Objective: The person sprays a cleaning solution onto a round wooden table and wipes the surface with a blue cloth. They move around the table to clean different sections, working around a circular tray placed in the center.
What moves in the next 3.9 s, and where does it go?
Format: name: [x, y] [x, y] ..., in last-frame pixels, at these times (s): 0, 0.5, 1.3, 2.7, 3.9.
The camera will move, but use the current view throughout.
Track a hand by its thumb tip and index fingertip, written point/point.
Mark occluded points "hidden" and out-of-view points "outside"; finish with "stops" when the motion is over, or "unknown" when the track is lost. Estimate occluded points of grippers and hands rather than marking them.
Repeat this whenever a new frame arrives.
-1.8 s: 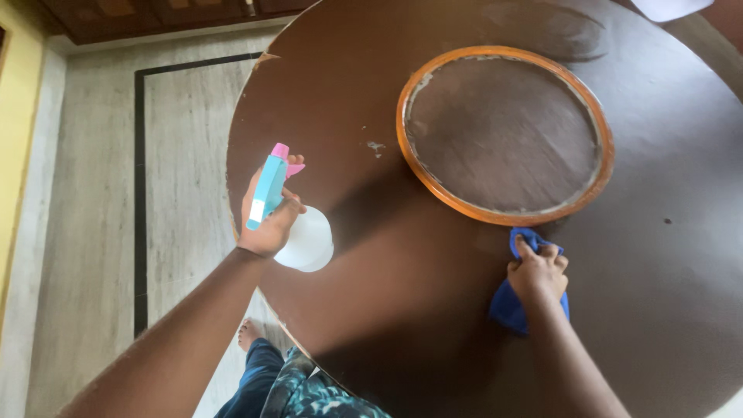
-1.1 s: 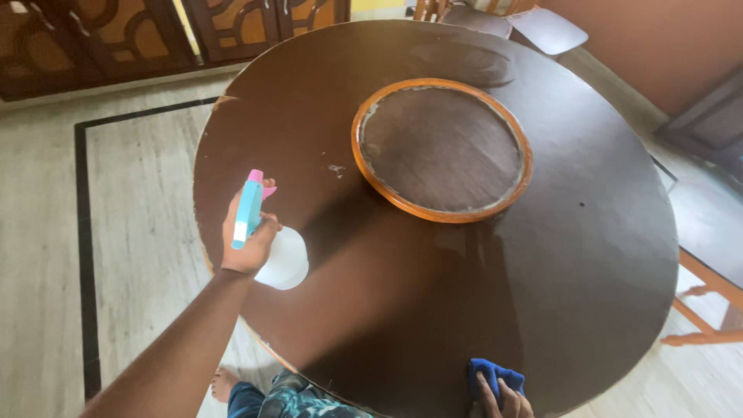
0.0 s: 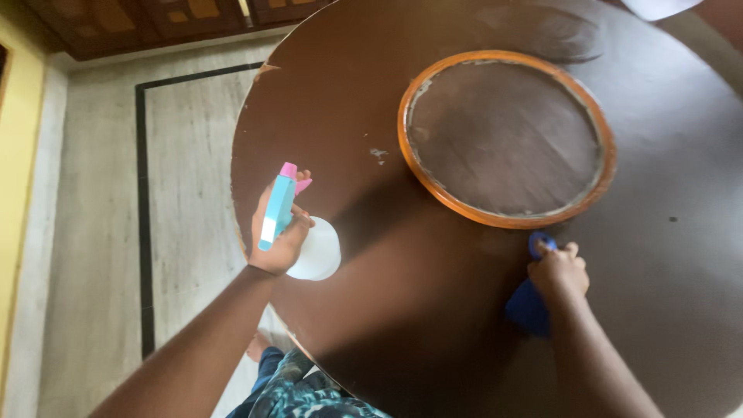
blue cloth: [534, 290] [530, 295] [520, 411] [413, 288] [498, 308]
right hand: [530, 267]/[537, 242] [527, 277]/[533, 249] [505, 409]/[515, 371] [411, 265]/[420, 236] [507, 279]/[527, 258]

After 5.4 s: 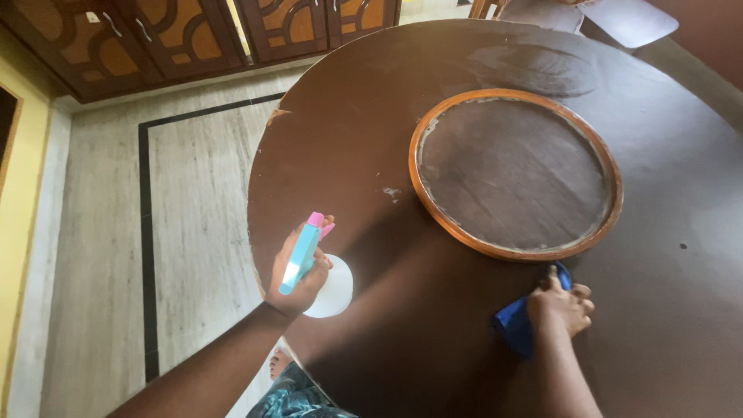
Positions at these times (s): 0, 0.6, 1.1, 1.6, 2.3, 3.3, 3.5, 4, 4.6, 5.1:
white spray bottle with blue and pink head: [315, 272] [313, 276] [299, 292] [298, 330] outside outside outside outside outside outside
blue cloth: [527, 313] [381, 326] [448, 347] [532, 379] outside outside outside outside outside outside
left hand: [323, 261]/[322, 221] [319, 267]/[317, 225] [302, 278]/[287, 235] [298, 314]/[290, 269] outside/[222, 415] outside outside outside outside outside/[421, 412]
right hand: [544, 286]/[551, 274] [364, 297]/[361, 280] [447, 323]/[446, 301] [530, 344]/[543, 320] [404, 405]/[408, 373] outside outside outside outside/[443, 411] [616, 392]/[615, 366]

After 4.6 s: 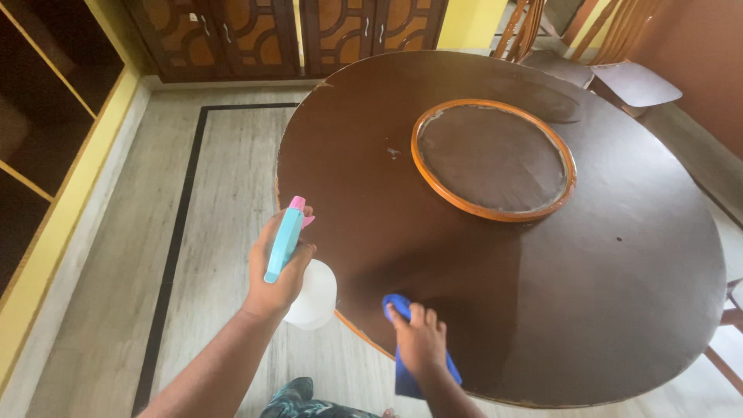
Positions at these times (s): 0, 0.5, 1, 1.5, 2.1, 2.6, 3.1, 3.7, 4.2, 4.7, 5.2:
white spray bottle with blue and pink head: [298, 269] [349, 263] [394, 255] [401, 250] [405, 244] [404, 250] [392, 257] [384, 251] [394, 257] [410, 254] [415, 246]
blue cloth: [414, 351] [531, 361] outside [528, 376] [533, 259] [531, 299] [515, 411] outside [488, 356] [519, 316] [519, 252]
left hand: [305, 248]/[302, 209] [356, 243]/[360, 206] [402, 237]/[404, 203] [406, 243]/[414, 211] [404, 248]/[417, 213] [409, 246]/[415, 213] [403, 248]/[409, 214] [399, 242]/[408, 207] [404, 248]/[414, 216] [416, 247]/[422, 213] [421, 241]/[420, 209]
right hand: [402, 331]/[389, 306] [535, 324]/[540, 304] outside/[503, 392] [528, 348]/[516, 326] [531, 233]/[524, 220] [530, 274]/[525, 255] [518, 378]/[512, 356] outside/[528, 406] [490, 344]/[515, 330] [510, 298]/[533, 284] [512, 232]/[526, 219]

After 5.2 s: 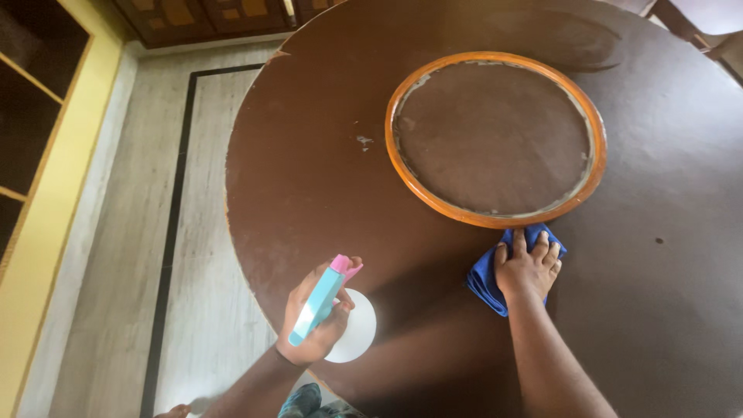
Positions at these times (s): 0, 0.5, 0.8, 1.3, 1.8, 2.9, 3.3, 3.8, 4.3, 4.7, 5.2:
white spray bottle with blue and pink head: [334, 313] [332, 319] [332, 323] [331, 328] [328, 331] [108, 386] outside outside outside outside outside
blue cloth: [511, 269] [413, 261] [435, 265] [525, 269] [527, 331] [506, 410] [435, 288] [324, 235] [291, 327] [339, 405] outside
left hand: [346, 302]/[344, 259] [338, 311]/[337, 270] [340, 314]/[334, 271] [335, 319]/[329, 273] [330, 323]/[326, 274] [114, 362]/[108, 321] [59, 410]/[55, 366] outside outside/[1, 411] [72, 404]/[75, 354] [162, 396]/[171, 347]
right hand: [502, 244]/[522, 225] [397, 245]/[415, 224] [425, 251]/[430, 225] [521, 244]/[530, 220] [522, 319]/[521, 289] [493, 375]/[523, 357] [421, 264]/[442, 244] [299, 227]/[301, 203] [265, 328]/[252, 310] [315, 391]/[313, 360] outside/[429, 408]

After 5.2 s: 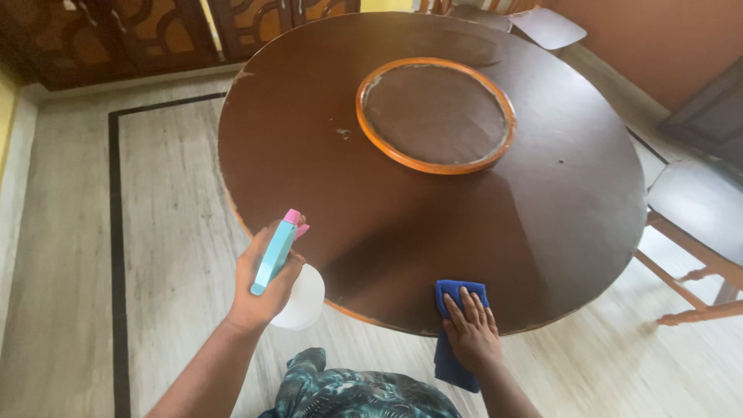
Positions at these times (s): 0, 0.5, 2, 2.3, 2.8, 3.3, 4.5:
white spray bottle with blue and pink head: [287, 276] [359, 250] [422, 242] [428, 241] [431, 239] [433, 241] [474, 256]
blue cloth: [461, 327] [511, 314] [584, 273] [553, 303] [524, 309] [549, 293] [612, 244]
left hand: [293, 256]/[294, 220] [363, 230]/[355, 196] [420, 231]/[405, 199] [430, 230]/[418, 197] [432, 225]/[423, 193] [432, 232]/[420, 198] [468, 247]/[448, 215]
right hand: [447, 322]/[449, 295] [498, 311]/[494, 287] [577, 262]/[567, 240] [546, 299]/[532, 275] [508, 308]/[504, 283] [537, 292]/[529, 269] [601, 246]/[587, 231]

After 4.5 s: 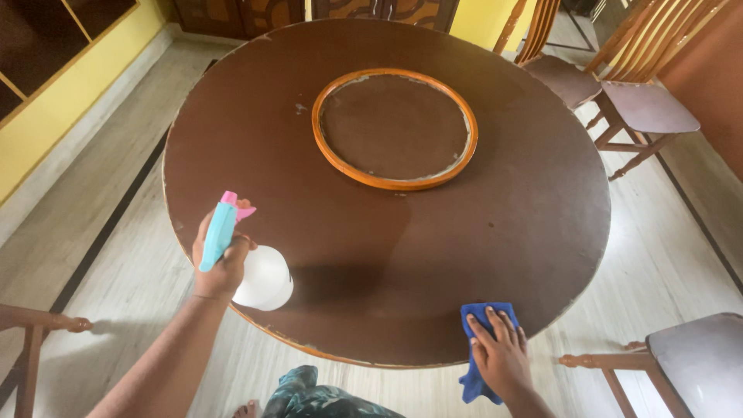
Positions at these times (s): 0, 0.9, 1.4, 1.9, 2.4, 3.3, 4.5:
white spray bottle with blue and pink head: [241, 257] [238, 262] [241, 264] [239, 261] [249, 250] [267, 214] [253, 239]
blue cloth: [488, 346] [385, 347] [421, 352] [483, 342] [474, 320] [434, 228] [491, 343]
left hand: [236, 244]/[234, 206] [232, 251]/[227, 211] [236, 251]/[229, 212] [235, 248]/[231, 210] [245, 245]/[241, 206] [272, 212]/[270, 186] [248, 227]/[240, 189]
right hand: [475, 341]/[470, 319] [349, 357]/[342, 332] [393, 353]/[386, 332] [467, 339]/[458, 318] [447, 308]/[437, 289] [414, 215]/[406, 204] [479, 348]/[470, 326]

